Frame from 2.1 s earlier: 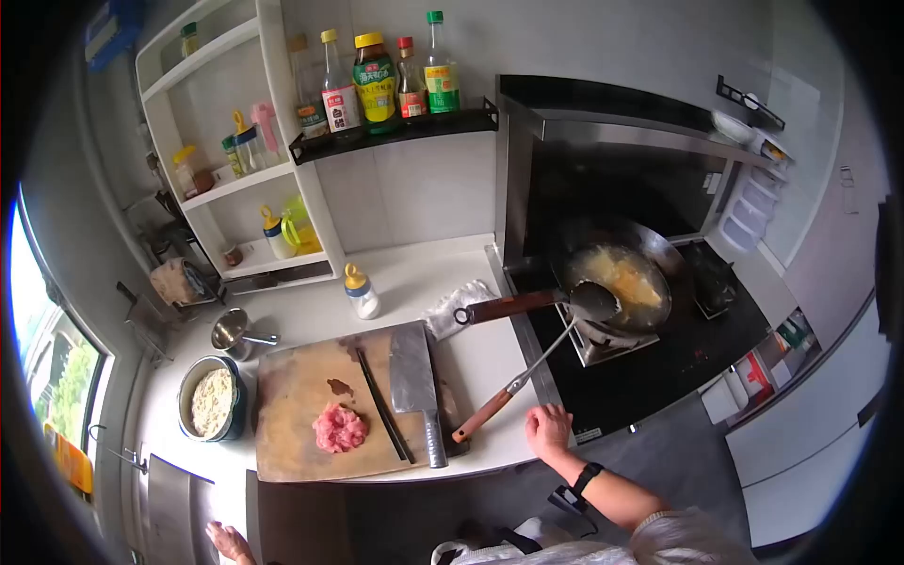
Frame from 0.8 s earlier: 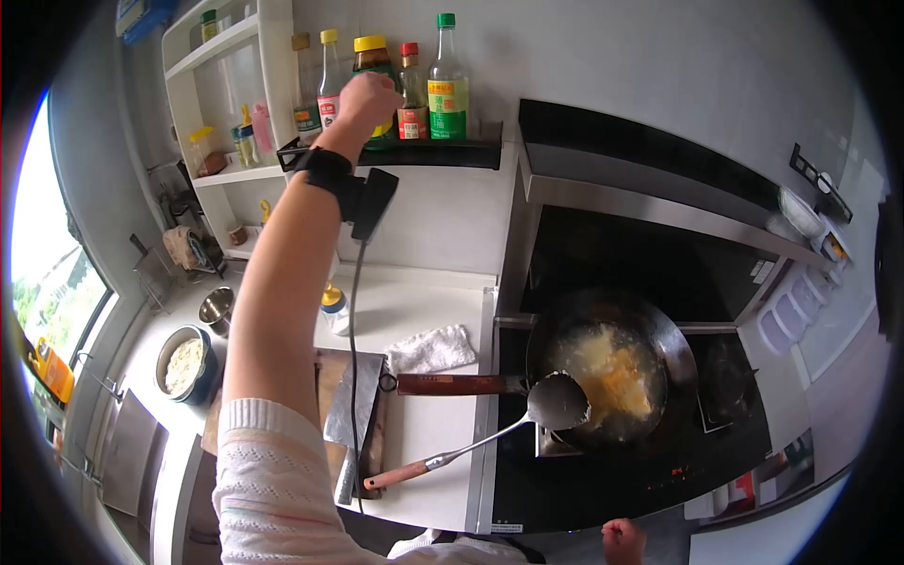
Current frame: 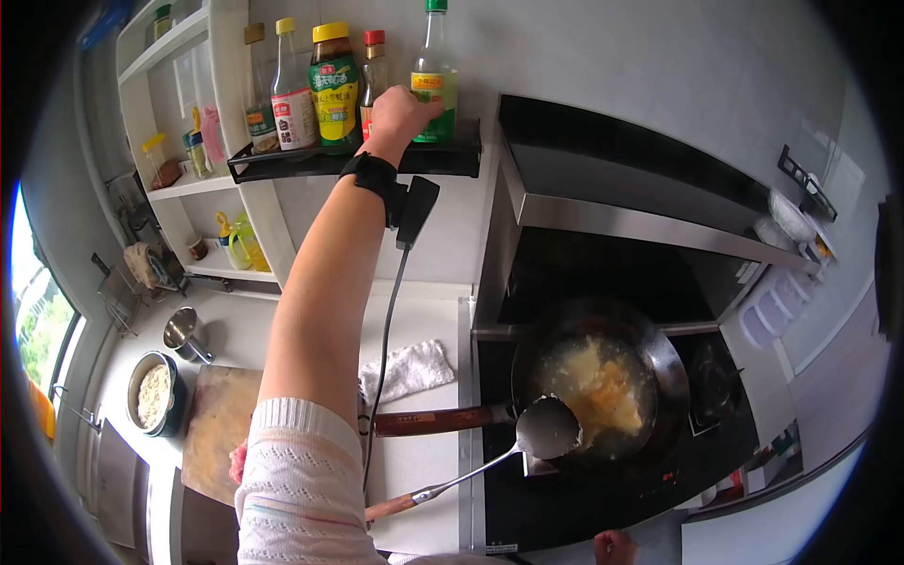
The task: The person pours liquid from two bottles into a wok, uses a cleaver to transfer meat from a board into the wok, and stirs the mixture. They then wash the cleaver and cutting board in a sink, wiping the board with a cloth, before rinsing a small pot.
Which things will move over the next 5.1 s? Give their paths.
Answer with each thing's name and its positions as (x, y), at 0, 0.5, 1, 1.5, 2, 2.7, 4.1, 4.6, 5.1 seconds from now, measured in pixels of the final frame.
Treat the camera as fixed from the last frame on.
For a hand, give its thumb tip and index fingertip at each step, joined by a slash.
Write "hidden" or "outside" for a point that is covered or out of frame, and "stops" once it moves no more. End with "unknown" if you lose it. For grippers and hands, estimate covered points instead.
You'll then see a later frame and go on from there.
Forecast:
green-capped sauce bottle: (434, 88) (441, 85) (435, 97) (390, 67) (203, 292) outside outside outside outside
left hand: (442, 108)/(413, 109) (450, 113)/(422, 104) (458, 98)/(432, 93) (403, 83)/(411, 48) (189, 299)/(192, 253) outside outside outside outside
right hand: (598, 541)/(600, 536) (590, 542)/(592, 538) (590, 560)/(588, 556) (590, 558)/(589, 557) (588, 547)/(588, 544) outside (561, 554)/(563, 550) (560, 536)/(558, 536) (558, 535)/(560, 539)

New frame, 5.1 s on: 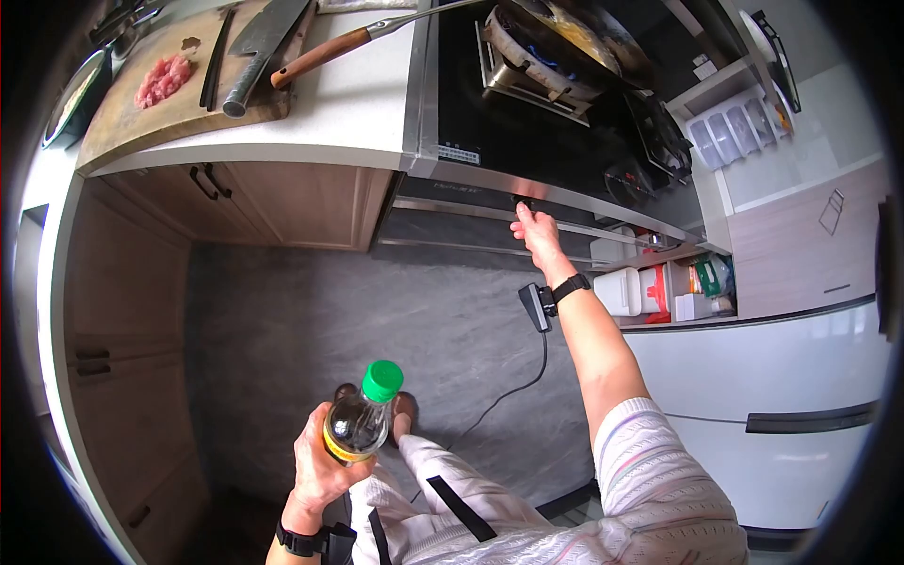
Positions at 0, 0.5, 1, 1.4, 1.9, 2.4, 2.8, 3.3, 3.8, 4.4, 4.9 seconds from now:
green-capped sauce bottle: (359, 424) (368, 429) (366, 477) (401, 522) (402, 499) (436, 478) (274, 245) (246, 116) (230, 99) (122, 103) outside
metal spatula with wooden handle: (400, 23) (400, 23) (400, 23) (400, 23) (400, 23) (400, 23) (400, 23) (400, 23) (400, 23) (443, 8) outside
left hand: (372, 454)/(343, 417) (384, 460)/(356, 421) (406, 518)/(361, 464) (442, 545)/(399, 503) (436, 532)/(394, 482) (428, 489)/(383, 413) (286, 330)/(267, 228) (237, 196)/(243, 127) (233, 155)/(234, 73) (135, 140)/(136, 93) outside

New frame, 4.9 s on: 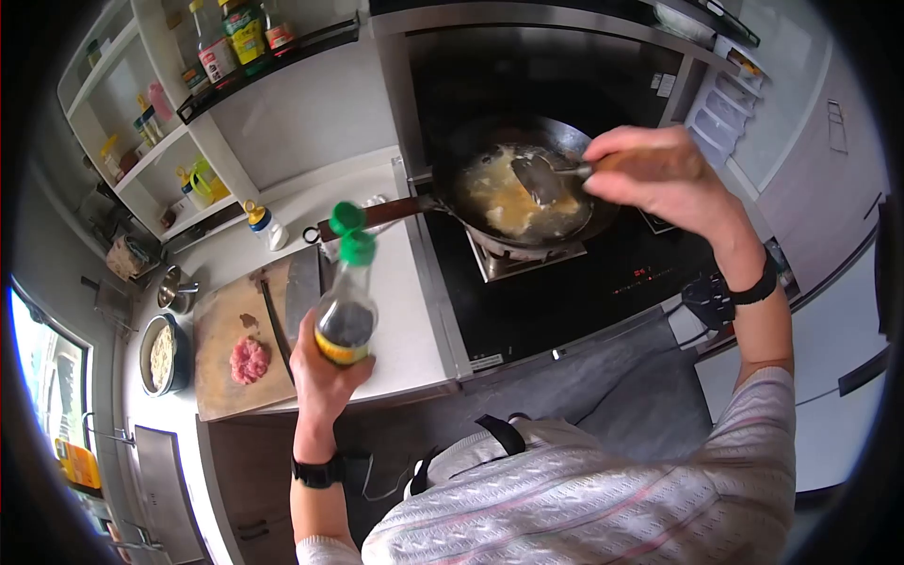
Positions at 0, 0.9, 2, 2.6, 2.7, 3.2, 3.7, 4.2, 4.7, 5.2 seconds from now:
green-capped sauce bottle: (345, 322) (475, 187) (483, 186) (483, 193) (484, 191) (464, 208) (424, 258) (410, 274) (418, 269) (420, 262)
metal spatula with wooden handle: (586, 171) (647, 168) (646, 180) (644, 188) (646, 191) (643, 163) (594, 144) (606, 141) (617, 160) (606, 177)
left hand: (367, 357)/(326, 308) (458, 214)/(457, 167) (457, 210)/(465, 163) (462, 222)/(462, 172) (469, 218)/(465, 173) (475, 250)/(434, 193) (450, 299)/(400, 247) (435, 314)/(385, 263) (442, 307)/(389, 256) (438, 301)/(388, 250)
right hand: (597, 182)/(597, 165) (718, 150)/(698, 155) (718, 159)/(699, 164) (717, 164)/(698, 171) (715, 165)/(697, 172) (690, 153)/(681, 153) (630, 134)/(621, 133) (646, 132)/(638, 130) (655, 148)/(648, 148) (662, 161)/(650, 159)

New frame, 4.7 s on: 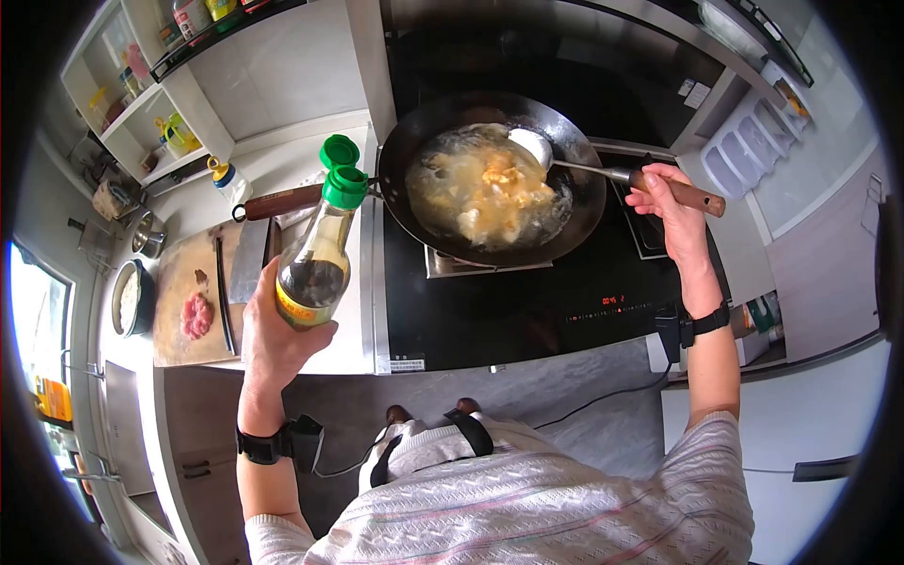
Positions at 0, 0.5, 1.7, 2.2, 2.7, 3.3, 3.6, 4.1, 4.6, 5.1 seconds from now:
green-capped sauce bottle: (314, 277) (321, 268) (366, 212) (364, 208) (324, 229) (218, 300) (176, 332) (155, 350) (169, 360) (216, 359)
metal spatula with wooden handle: (607, 172) (581, 194) (602, 199) (599, 204) (592, 225) (539, 243) (381, 277) (313, 269) (342, 256) (325, 245)
left hand: (330, 325)/(289, 257) (331, 315)/(291, 250) (331, 245)/(330, 190) (337, 241)/(332, 186) (338, 279)/(305, 218) (242, 344)/(223, 290) (195, 367)/(179, 309) (170, 380)/(158, 328) (181, 392)/(173, 341) (228, 399)/(227, 342)
right hand: (652, 174)/(645, 170) (651, 200)/(637, 191) (699, 202)/(677, 199) (693, 204)/(670, 203) (663, 219)/(648, 216) (534, 332)/(539, 308) (309, 363)/(296, 350) (268, 304)/(266, 302) (292, 301)/(295, 298) (177, 273)/(175, 279)

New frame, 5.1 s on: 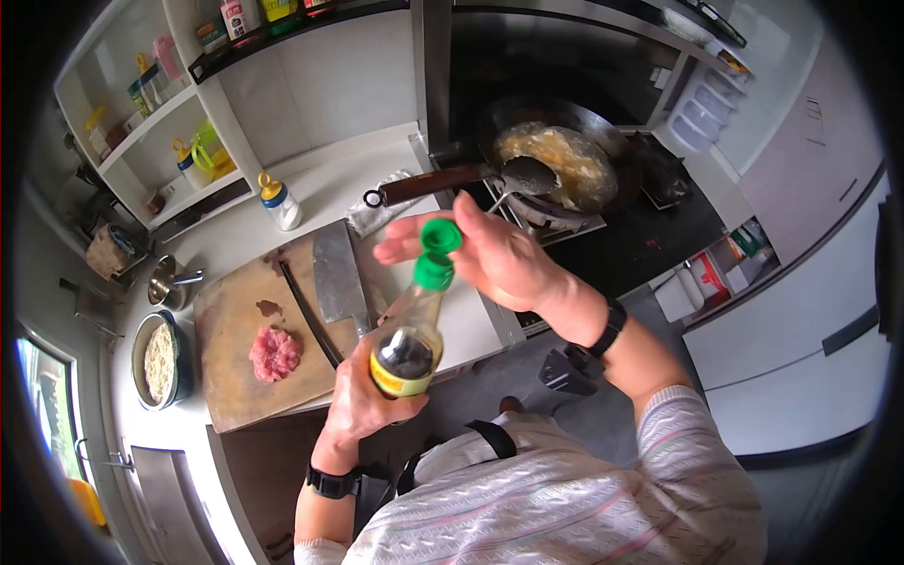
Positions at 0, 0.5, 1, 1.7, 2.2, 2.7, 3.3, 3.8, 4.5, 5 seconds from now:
green-capped sauce bottle: (407, 350) (554, 289) (370, 47) outside outside outside stops
red-capped dark sauce bottle: outside outside outside outside outside outside outside outside (483, 246) (475, 307)
left hand: (425, 398)/(402, 334) (558, 341)/(528, 297) (408, 112)/(366, 69) outside outside outside outside outside (531, 285)/(502, 239) (494, 350)/(470, 307)
right hand: (470, 194)/(393, 234) (562, 241)/(553, 175) (635, 179)/(620, 126) (648, 203)/(643, 184) (643, 199)/(638, 185) (642, 205)/(637, 190) (640, 215)/(635, 202) (649, 213)/(643, 201) (585, 165)/(569, 142) (520, 237)/(493, 223)

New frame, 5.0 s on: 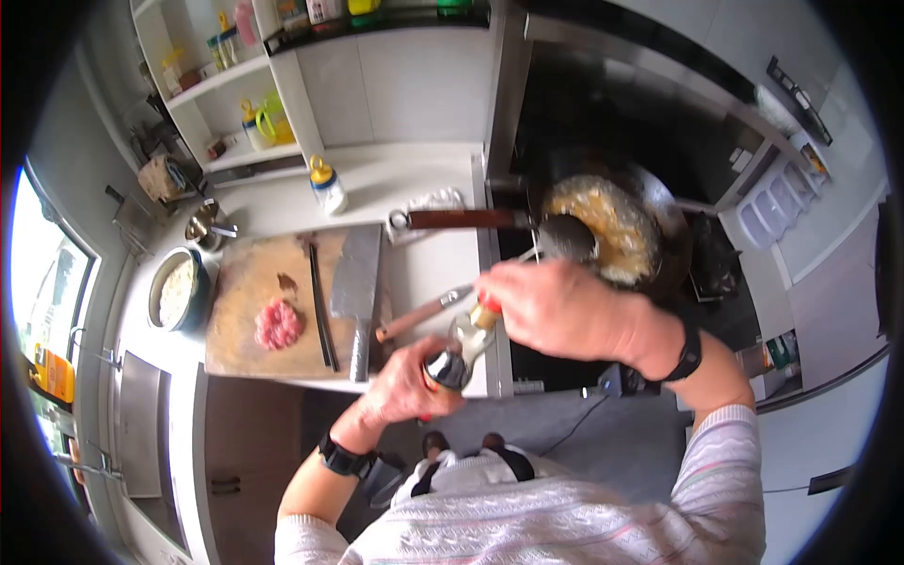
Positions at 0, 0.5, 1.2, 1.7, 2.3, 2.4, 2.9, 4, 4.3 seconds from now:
red-capped dark sauce bottle: (456, 356) (425, 374) (316, 329) (348, 310) (627, 227) (649, 224) (662, 213) (675, 202) (634, 225)
metal spatula with wooden handle: (466, 290) (466, 290) (490, 284) (535, 289) (731, 253) (729, 255) hidden (710, 241) (695, 246)
left hand: (458, 402)/(454, 353) (421, 414)/(432, 370) (340, 372)/(337, 332) (368, 351)/(361, 304) (538, 250)/(541, 204) (550, 236)/(558, 197) (554, 213)/(566, 182) (598, 234)/(574, 189) (582, 264)/(562, 225)
right hand: (512, 310)/(488, 288) (478, 321)/(443, 331) (413, 320)/(413, 321) (455, 356)/(458, 354) (781, 260)/(775, 251) (788, 266)/(781, 256) unknown

